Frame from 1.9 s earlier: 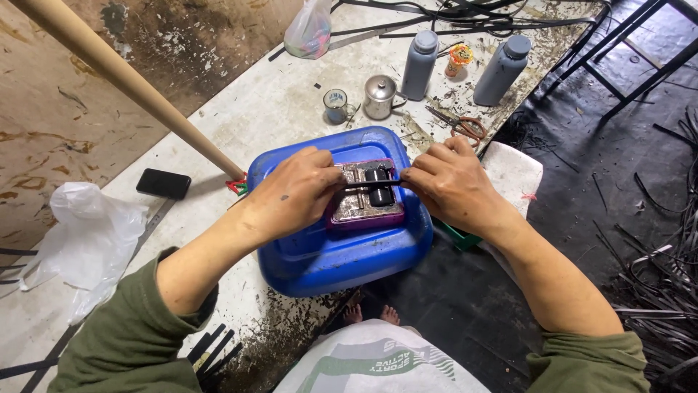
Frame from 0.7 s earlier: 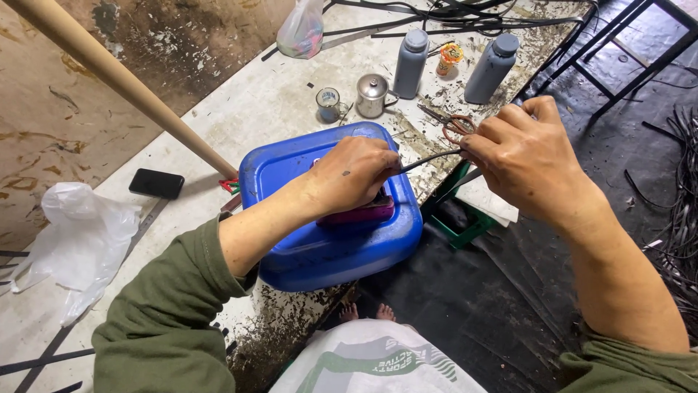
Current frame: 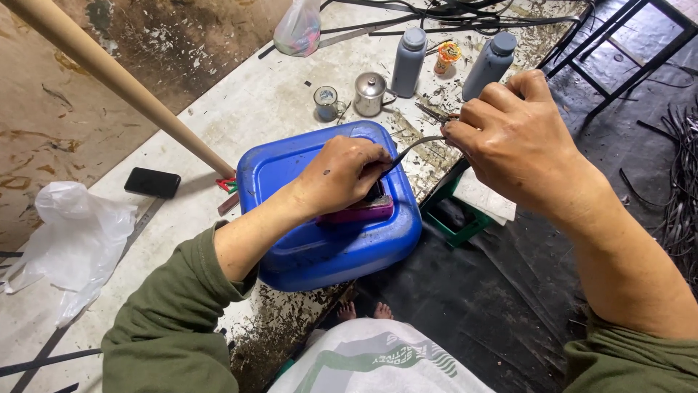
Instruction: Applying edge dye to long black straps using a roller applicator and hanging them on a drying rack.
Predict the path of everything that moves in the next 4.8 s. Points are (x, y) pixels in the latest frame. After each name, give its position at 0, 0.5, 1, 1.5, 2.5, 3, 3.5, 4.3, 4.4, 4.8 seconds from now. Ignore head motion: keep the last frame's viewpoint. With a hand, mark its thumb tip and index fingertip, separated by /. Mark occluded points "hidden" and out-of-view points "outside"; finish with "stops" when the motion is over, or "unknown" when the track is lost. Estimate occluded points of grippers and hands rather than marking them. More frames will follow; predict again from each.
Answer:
long black strap: (423, 141) (425, 142) (473, 137) (514, 174) (533, 257) (504, 278) (484, 320) (489, 251) (482, 243) (492, 232)
thin metal applicator rod: hidden hidden hidden hidden (395, 141) (395, 141) (395, 141) (395, 141) (399, 135) (377, 140)
left hand: (387, 165)/(387, 167) (388, 167)/(393, 168) (397, 148)/(396, 158) (519, 200)/(498, 205) (500, 255)/(504, 256) (467, 274)/(470, 276) (439, 308)/(447, 308) (476, 254)/(479, 252) (471, 244)/(473, 243) (455, 235)/(455, 239)
right hand: (483, 113)/(473, 140) (476, 114)/(473, 141) (497, 138)/(510, 138) (538, 185)/(542, 192) (552, 267)/(566, 254) (542, 261)/(552, 255) (490, 187)/(499, 183) (406, 132)/(405, 128) (400, 133)/(396, 128) (388, 144)/(379, 138)

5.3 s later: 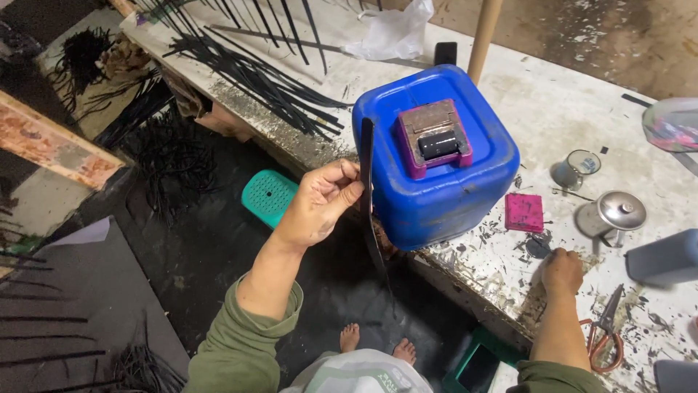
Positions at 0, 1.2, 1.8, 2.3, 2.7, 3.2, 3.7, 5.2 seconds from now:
long black strap: (371, 235) (295, 203) (277, 189) (292, 198) (297, 200) (301, 190) (296, 192) (293, 192)
thin metal applicator rod: (542, 243) (492, 221) (466, 165) (452, 161) (444, 164) (394, 183) (308, 166) (306, 160)
left hand: (364, 185)/(360, 189) (278, 154)/(271, 159) (266, 150)/(257, 146) (280, 161)/(285, 161) (287, 162)/(291, 164) (300, 165)/(303, 166) (294, 164)/(302, 164) (295, 159)/(301, 166)
right hand: (553, 256)/(555, 254) (503, 232)/(508, 227) (483, 190)/(484, 182) (469, 184)/(468, 179) (459, 189)/(459, 184) (430, 210)/(424, 198) (368, 189)/(353, 177) (361, 166)/(350, 167)

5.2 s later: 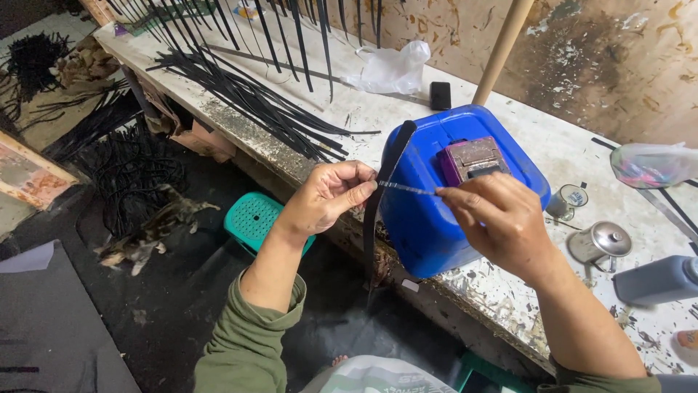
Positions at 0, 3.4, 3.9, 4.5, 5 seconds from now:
long black strap: (370, 218) (362, 172) (370, 171) stops
thin metal applicator rod: (408, 189) (499, 194) (425, 211) (397, 205) (397, 200)
left hand: (374, 186)/(377, 193) (349, 49)/(360, 48) (376, 49)/(386, 54) (373, 50)/(369, 63) (374, 54)/(382, 56)
right hand: (449, 195)/(440, 196) (512, 214)/(504, 203) (469, 222)/(456, 214) (438, 205)/(426, 202) (437, 198)/(426, 196)

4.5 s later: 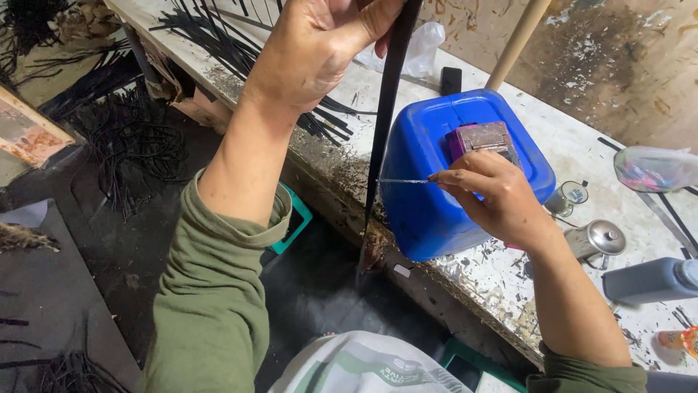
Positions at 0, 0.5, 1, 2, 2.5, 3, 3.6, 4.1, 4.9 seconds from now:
long black strap: (382, 131) (383, 130) (389, 127) (389, 134) (388, 141) (388, 144) (389, 150) (398, 152) (392, 202)
thin metal applicator rod: (404, 181) (404, 176) (415, 154) (409, 169) (402, 200) (393, 217) (394, 223) (408, 244) (540, 299)
left hand: (401, 2)/(396, 17) (402, 7)/(410, 11) (410, 10)/(414, 17) (414, 10)/(407, 35) unknown
right hand: (445, 184)/(433, 180) (444, 177)/(434, 174) (463, 157)/(448, 155) (448, 169)/(440, 166) (434, 197)/(429, 200) (424, 215)/(422, 219) (420, 229)/(416, 231) (435, 251)/(431, 252) (532, 288)/(533, 294)

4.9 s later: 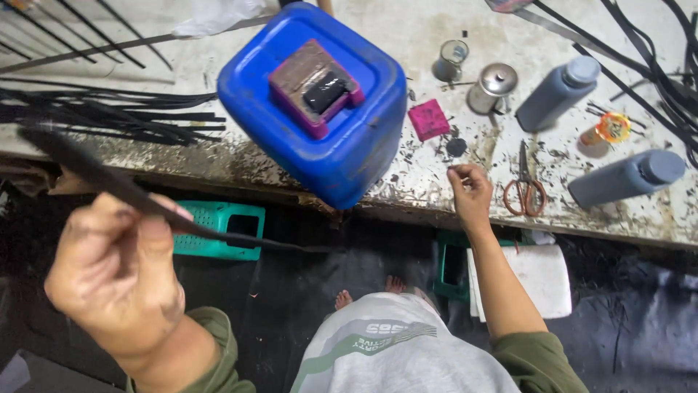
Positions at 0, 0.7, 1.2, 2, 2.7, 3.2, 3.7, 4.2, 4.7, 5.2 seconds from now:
long black strap: (191, 228) (266, 241) (314, 232) (392, 207) (397, 284) (382, 321) (413, 362) (394, 349) (329, 295) (286, 275)
thin metal applicator rod: (459, 177) (439, 148) (430, 144) (438, 138) stops
left hand: (157, 217)/(140, 236) (242, 236)/(225, 241) (290, 224)/(280, 228) (373, 201)/(367, 206) (327, 257)/(318, 261) (179, 245)/(172, 252) (104, 294)/(124, 265) (173, 321)/(181, 340) (205, 317)/(211, 324) (217, 330)/(225, 330)
right hand: (451, 169)/(454, 174) (440, 155)/(438, 157) (436, 156)/(435, 157) (419, 255)/(449, 247) (432, 302)/(439, 317) (469, 353)/(475, 359) outside outside (374, 355)/(379, 363) (291, 329)/(297, 336)

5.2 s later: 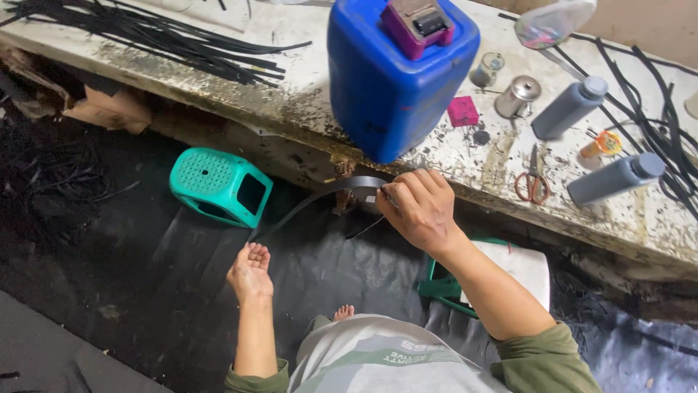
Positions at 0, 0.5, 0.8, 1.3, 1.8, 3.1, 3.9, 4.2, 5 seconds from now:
long black strap: (349, 182) (336, 184) (340, 189) (329, 190) (327, 191) (328, 182) (410, 131) (443, 58) outside
left hand: (248, 242)/(254, 246) (320, 236)/(325, 237) (345, 202)/(357, 213) (330, 192)/(341, 210) (332, 193)/(340, 211) (284, 192)/(298, 200) (313, 155)/(327, 165) (330, 89)/(346, 114) outside
right hand: (382, 187)/(388, 191) (353, 185)/(363, 190) (353, 193)/(360, 192) (334, 197)/(340, 194) (333, 193)/(340, 194) (372, 189)/(357, 186) (502, 116)/(487, 131) (551, 34)/(548, 58) outside

